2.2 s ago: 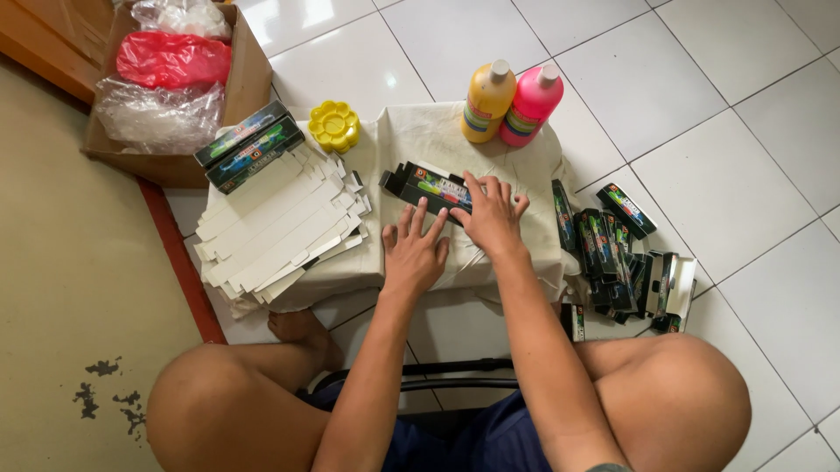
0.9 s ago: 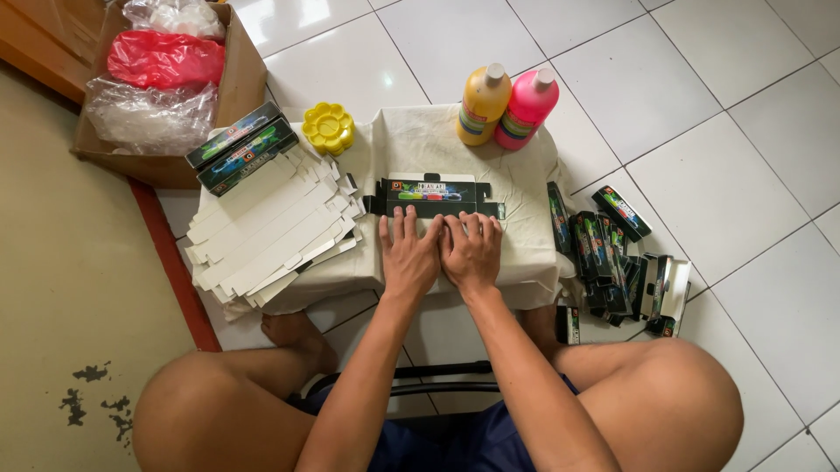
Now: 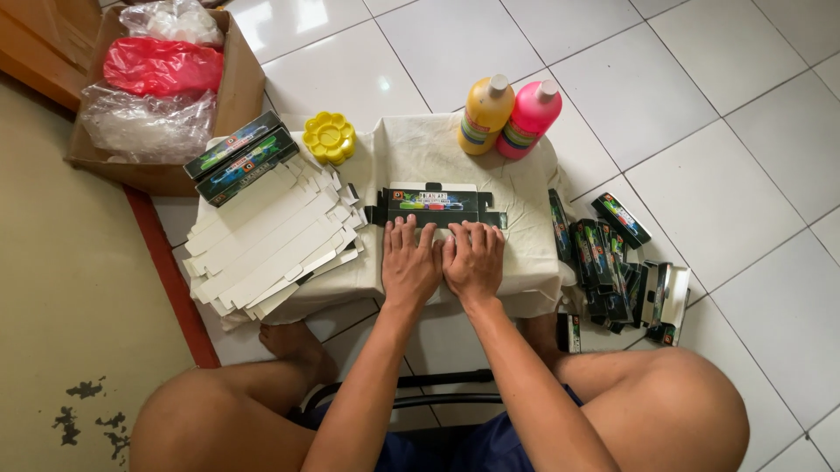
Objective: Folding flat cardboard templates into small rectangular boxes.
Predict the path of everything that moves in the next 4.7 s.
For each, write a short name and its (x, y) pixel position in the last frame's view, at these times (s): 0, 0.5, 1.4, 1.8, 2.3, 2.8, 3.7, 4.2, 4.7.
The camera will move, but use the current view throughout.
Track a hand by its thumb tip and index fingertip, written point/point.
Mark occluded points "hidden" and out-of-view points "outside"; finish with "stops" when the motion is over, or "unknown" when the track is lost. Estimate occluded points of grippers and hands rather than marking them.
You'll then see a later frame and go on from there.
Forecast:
black printed cardboard box template: (434, 212) (435, 212) (433, 211) (437, 214) (435, 215) (436, 213) (464, 177) (438, 198) (441, 198)
left hand: (440, 240)/(433, 227) (434, 240)/(425, 225) (433, 240)/(433, 226) (436, 242)/(440, 228) (432, 252)/(435, 232) (433, 249)/(424, 244) (425, 248)/(429, 226) (425, 247)/(434, 218) (427, 252)/(437, 220)
right hand: (450, 236)/(452, 228) (451, 237)/(453, 226) (450, 236)/(453, 225) (449, 236)/(452, 227) (462, 223)/(482, 193) (453, 232)/(480, 202) (474, 215)/(504, 188) (460, 222)/(484, 185) (459, 220)/(464, 223)

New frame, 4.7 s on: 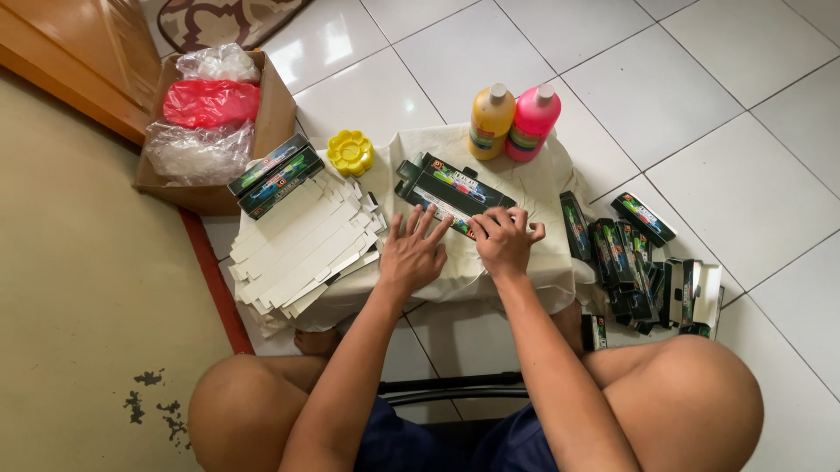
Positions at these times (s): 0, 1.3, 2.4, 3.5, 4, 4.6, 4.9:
left hand: (442, 248)/(450, 219) (448, 251)/(444, 227) (452, 240)/(455, 225) (459, 236)/(457, 225) stops
right hand: (471, 219)/(476, 221) (479, 220)/(480, 212) (462, 233)/(459, 220) (467, 232)/(469, 224) (470, 237)/(468, 223) stops

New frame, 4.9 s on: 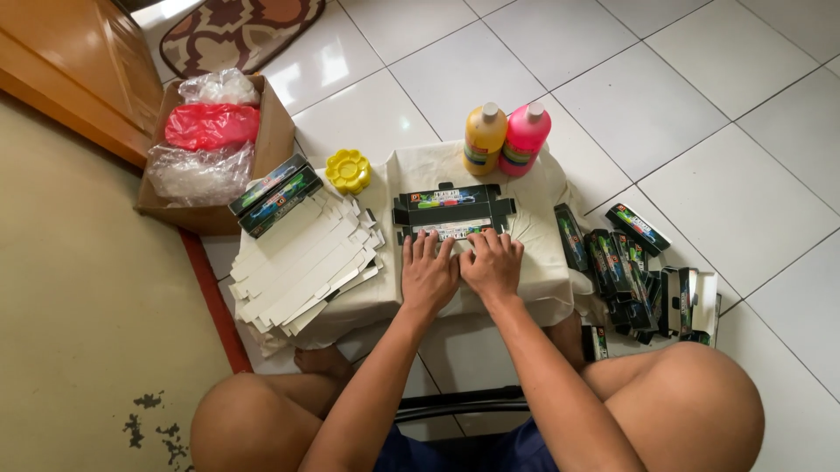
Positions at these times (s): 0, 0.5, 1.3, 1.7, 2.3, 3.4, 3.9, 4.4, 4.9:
black printed cardboard box template: (451, 215) (451, 213) (455, 228) (457, 236) (441, 224) (443, 233) (455, 226) (452, 231) (442, 236)
left hand: (458, 255)/(452, 240) (459, 257)/(450, 240) (454, 263)/(450, 254) (455, 267)/(444, 263) (438, 244)/(437, 225) (418, 238)/(424, 239) (445, 249)/(437, 243) (432, 241)/(431, 251) (423, 235)/(427, 240)
right hand: (471, 251)/(470, 239) (474, 247)/(470, 241) (477, 225)/(508, 194) (474, 248)/(497, 215) (443, 250)/(465, 234) (447, 254)/(466, 243) (455, 240)/(474, 235) (451, 248)/(471, 237) (447, 256)/(466, 242)

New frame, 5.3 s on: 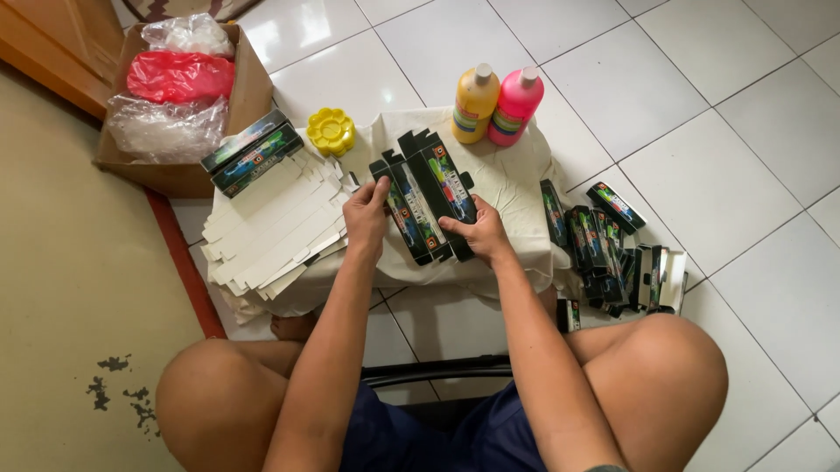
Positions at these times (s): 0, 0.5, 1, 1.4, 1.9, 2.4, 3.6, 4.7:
black printed cardboard box template: (423, 197) (431, 158) (427, 191) stops
left hand: (388, 177)/(391, 185) (421, 185)/(409, 186) (422, 250)/(413, 235) (416, 235)/(414, 229) (423, 239)/(414, 230) (431, 234)/(421, 218) (430, 234)/(418, 214) (414, 238)/(409, 233)
right hand: (430, 215)/(451, 206) (469, 177)/(479, 165) (459, 242)/(451, 223) (444, 229)/(455, 223) (443, 227)/(453, 219) (442, 228)/(446, 219) (442, 229)/(446, 206) (449, 233)/(458, 227)

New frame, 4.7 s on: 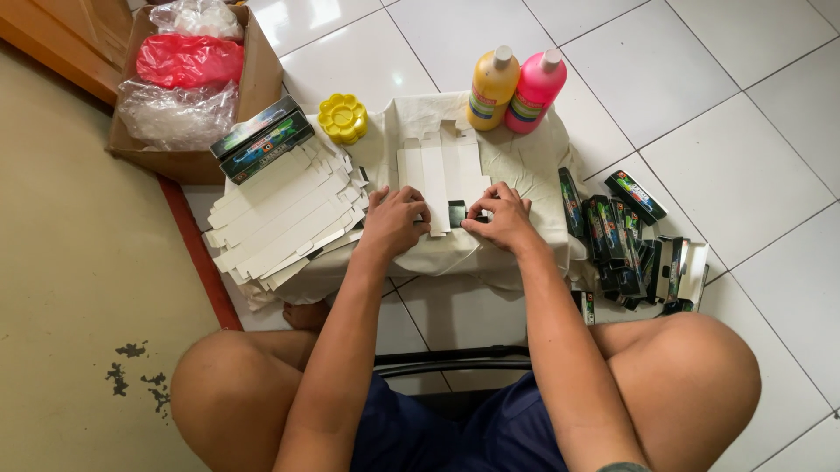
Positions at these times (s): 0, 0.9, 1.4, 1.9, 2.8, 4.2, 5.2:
black printed cardboard box template: (441, 178) (441, 177) (441, 176) (441, 175) (441, 174) (441, 199) (453, 237)
left hand: (427, 230)/(422, 225) (434, 227)/(424, 223) (438, 227)/(427, 228) (443, 226)/(430, 228) (446, 224)/(434, 224) (440, 252)/(427, 240) (440, 232)/(440, 183)
right hand: (463, 225)/(473, 220) (464, 223)/(473, 221) (453, 225)/(471, 223) (452, 226)/(472, 224) (450, 222)/(472, 225) (471, 196)/(487, 184) (466, 214)/(468, 202)

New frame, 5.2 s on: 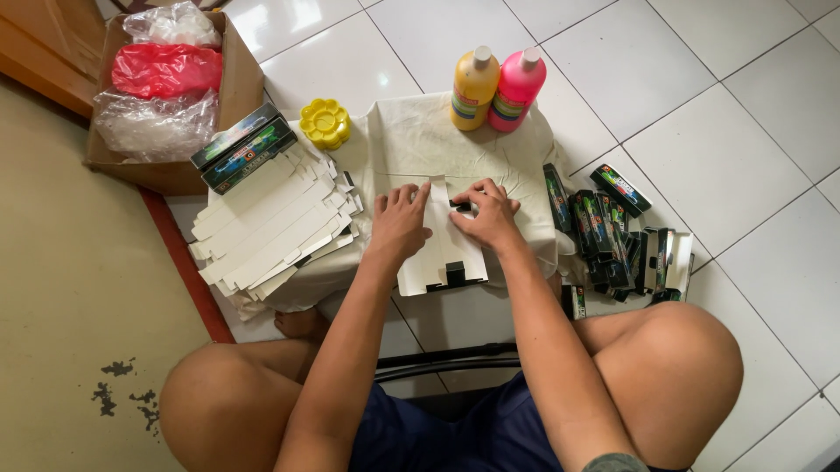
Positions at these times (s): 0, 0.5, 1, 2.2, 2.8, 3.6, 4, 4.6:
black printed cardboard box template: (441, 239) (444, 238) (441, 237) (438, 226) (439, 216) (438, 200) stops
left hand: (428, 234)/(425, 186) (442, 223)/(430, 212) (436, 233)/(429, 207) (436, 224)/(433, 192) (438, 205)/(435, 171) (430, 185)/(430, 156) (432, 176)/(433, 160) (432, 187)/(434, 163)
right hand: (453, 215)/(455, 203) (446, 222)/(451, 204) (445, 217)/(451, 205) (443, 211)/(441, 192) (444, 193)/(439, 175) (442, 180)/(437, 162) stops

